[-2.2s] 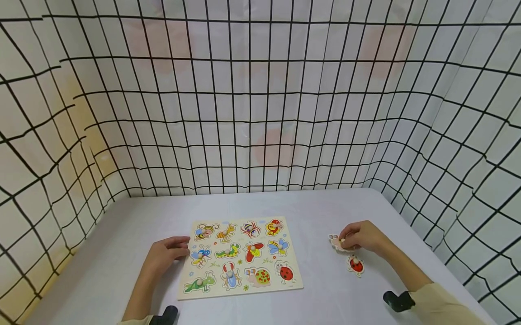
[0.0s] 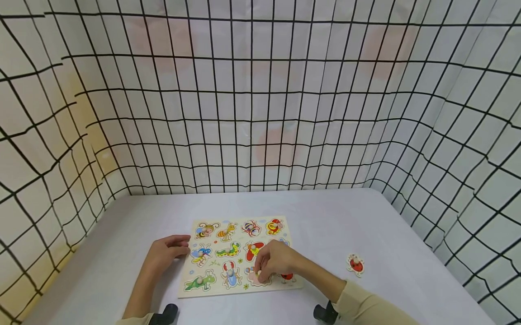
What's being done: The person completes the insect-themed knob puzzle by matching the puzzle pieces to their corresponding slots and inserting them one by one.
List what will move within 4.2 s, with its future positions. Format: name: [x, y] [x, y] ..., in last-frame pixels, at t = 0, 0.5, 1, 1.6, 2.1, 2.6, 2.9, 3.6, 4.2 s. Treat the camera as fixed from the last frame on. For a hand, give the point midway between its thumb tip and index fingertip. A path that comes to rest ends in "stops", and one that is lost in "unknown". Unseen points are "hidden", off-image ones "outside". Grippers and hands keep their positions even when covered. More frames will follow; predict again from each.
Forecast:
red ladybug puzzle piece: [356, 265] [356, 265] [356, 265] [356, 265] [356, 265] [356, 265] [356, 266] [355, 264] [317, 264]
right hand: [262, 276] [262, 276] [262, 277] [292, 255] [321, 246] [347, 251] [356, 257] [355, 259] [317, 260]

